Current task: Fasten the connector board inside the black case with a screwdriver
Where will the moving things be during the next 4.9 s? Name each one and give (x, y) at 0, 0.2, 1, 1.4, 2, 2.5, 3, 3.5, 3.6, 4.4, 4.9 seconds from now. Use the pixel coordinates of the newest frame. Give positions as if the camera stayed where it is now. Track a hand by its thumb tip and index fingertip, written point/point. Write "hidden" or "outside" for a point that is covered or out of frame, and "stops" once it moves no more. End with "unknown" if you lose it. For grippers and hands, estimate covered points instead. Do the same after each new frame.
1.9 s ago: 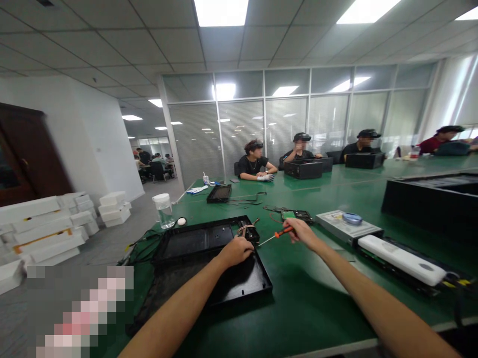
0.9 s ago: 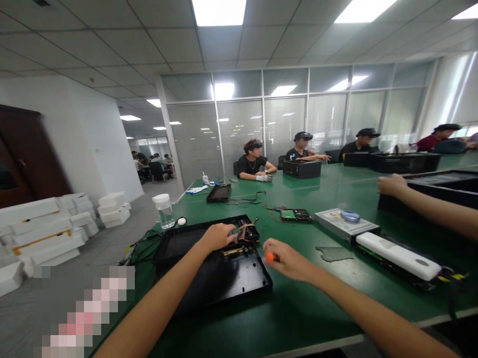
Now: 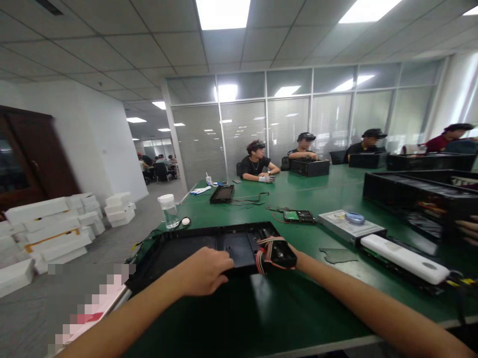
orange-handled screwdriver: hidden hidden (273, 241) (273, 240) (273, 240) (276, 233) (280, 233) (285, 221) (288, 218) (274, 234) (276, 234)
black case panel with ribbon cables: (213, 254) (216, 268) (213, 280) (215, 277) stops
left hand: (228, 280)/(230, 274) (227, 301)/(229, 297) (226, 310)/(225, 295) (227, 251)/(225, 241) (233, 251)/(234, 253) (254, 242)/(256, 241) (258, 247)/(260, 249) stops

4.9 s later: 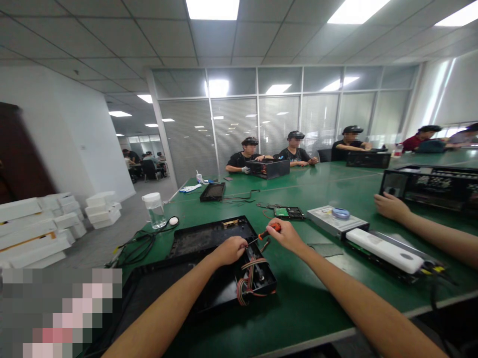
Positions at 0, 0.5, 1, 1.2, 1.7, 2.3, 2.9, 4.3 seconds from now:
orange-handled screwdriver: (264, 234) (251, 234) (251, 232) (248, 235) (246, 234) (272, 230) (281, 214) hidden
black case panel with ribbon cables: (198, 282) (198, 282) (198, 282) (198, 282) (198, 282) (198, 282) (198, 282) (211, 255)
left hand: (242, 250)/(248, 250) (243, 250)/(247, 252) (243, 249)/(247, 252) (243, 249)/(247, 252) (243, 249)/(247, 251) (242, 250)/(246, 250) (229, 263)/(227, 263) (212, 266)/(214, 262)
right hand: (268, 228)/(269, 230) (251, 220)/(255, 219) (248, 217)/(256, 218) (243, 220)/(250, 218) (240, 221)/(249, 220) (281, 224)/(283, 231) (279, 219)/(278, 220) (262, 253)/(258, 252)

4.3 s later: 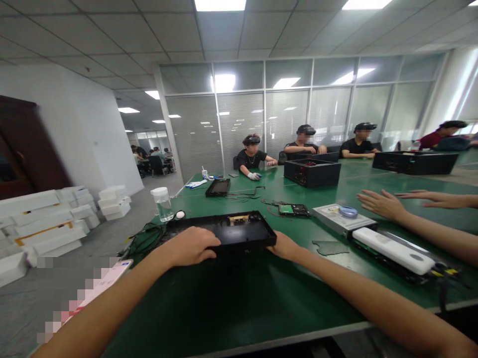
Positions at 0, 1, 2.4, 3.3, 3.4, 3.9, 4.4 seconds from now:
orange-handled screwdriver: hidden (263, 236) (268, 229) (270, 226) (269, 226) (269, 222) (273, 227)
black case panel with gold connector board: (218, 233) (214, 277) stops
black case panel with ribbon cables: (217, 246) (202, 235) stops
left hand: (217, 256)/(220, 252) (229, 248)/(226, 239) (244, 250)/(243, 253) (254, 244)/(257, 246) (255, 244)/(257, 246) (255, 247)/(256, 249) (255, 248)/(256, 251)
right hand: (266, 247)/(262, 246) (262, 238)/(265, 243) (263, 233)/(266, 241) (265, 230)/(268, 238) (265, 230)/(268, 237) (272, 232)/(273, 225) (281, 210)/(282, 216)

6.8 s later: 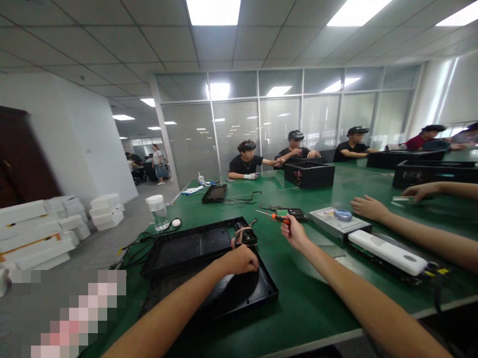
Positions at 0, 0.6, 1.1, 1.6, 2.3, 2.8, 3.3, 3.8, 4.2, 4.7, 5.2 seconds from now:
orange-handled screwdriver: (274, 217) (266, 271) (290, 312) (277, 271) (266, 235) (257, 245) (257, 246) (268, 226) (266, 228) (267, 226) (264, 217)
black case panel with gold connector board: (212, 289) (212, 289) (221, 300) (217, 228) (214, 235) stops
black case panel with ribbon cables: (199, 245) (200, 244) (200, 244) (197, 266) (200, 281) stops
left hand: (257, 268)/(259, 271) (222, 253)/(221, 238) (215, 260)/(217, 253) (217, 291)/(218, 283) (225, 259)/(222, 248) (219, 251)/(228, 243) (227, 245)/(228, 246) (248, 246)/(247, 249) (248, 247)/(249, 249) (246, 247)/(250, 249) (244, 250)/(248, 249)
right hand: (287, 215)/(286, 221) (274, 275)/(270, 270) (303, 309)/(293, 307) (253, 244)/(249, 240) (263, 239)/(271, 250) (257, 253)/(266, 261) (255, 253)/(266, 262) (266, 230)/(270, 238) (264, 231)/(268, 238) (266, 230)/(269, 235) (273, 222)/(272, 219)

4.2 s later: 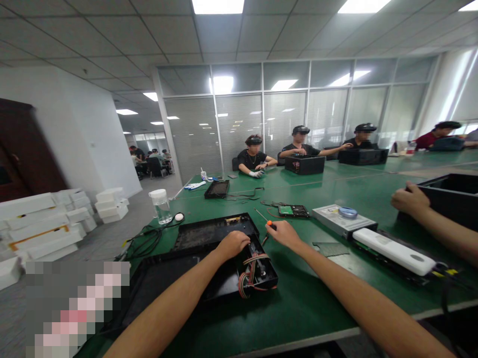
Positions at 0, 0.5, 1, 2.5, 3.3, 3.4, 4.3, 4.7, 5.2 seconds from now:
orange-handled screwdriver: (269, 224) (270, 222) (266, 212) (264, 231) (249, 229) (248, 229) (249, 230) stops
right hand: (267, 226)/(271, 234) (269, 225)/(272, 231) (276, 218)/(275, 215) (273, 218)/(271, 223) (246, 218)/(257, 222) (243, 220)/(248, 219) (247, 224)/(251, 222) (244, 219)/(251, 217) (253, 220)/(257, 220)

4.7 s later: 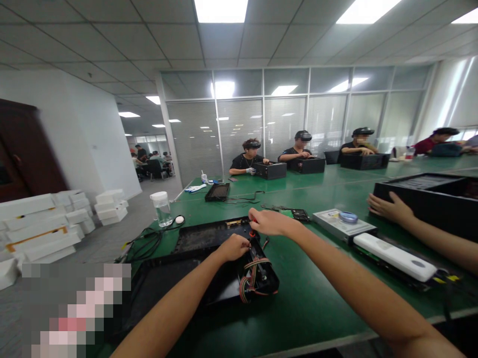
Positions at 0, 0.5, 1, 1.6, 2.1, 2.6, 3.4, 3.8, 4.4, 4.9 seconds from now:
orange-handled screwdriver: (253, 234) (255, 235) (271, 225) (296, 218) (284, 311) (274, 273) (278, 235) stops
black case panel with gold connector board: (217, 235) (217, 235) (217, 235) (217, 235) (219, 234) (222, 226) (214, 281) stops
black case panel with ribbon cables: (203, 279) (203, 279) (203, 279) (203, 279) (215, 287) (210, 265) (206, 239) stops
left hand: (247, 250)/(249, 253) (246, 249)/(249, 254) (249, 248)/(253, 248) (236, 264)/(232, 263) (221, 246)/(219, 240) (219, 242)/(221, 238) (231, 290)/(219, 288) (247, 257)/(247, 260) (251, 264)/(253, 265) (256, 248)/(254, 248)
right hand: (248, 223)/(254, 221) (256, 224)/(260, 224) (284, 222)/(282, 228) (284, 220)/(285, 228) (292, 311)/(282, 311) (279, 274)/(275, 275) (282, 238)/(276, 237) (278, 240)/(273, 240) stops

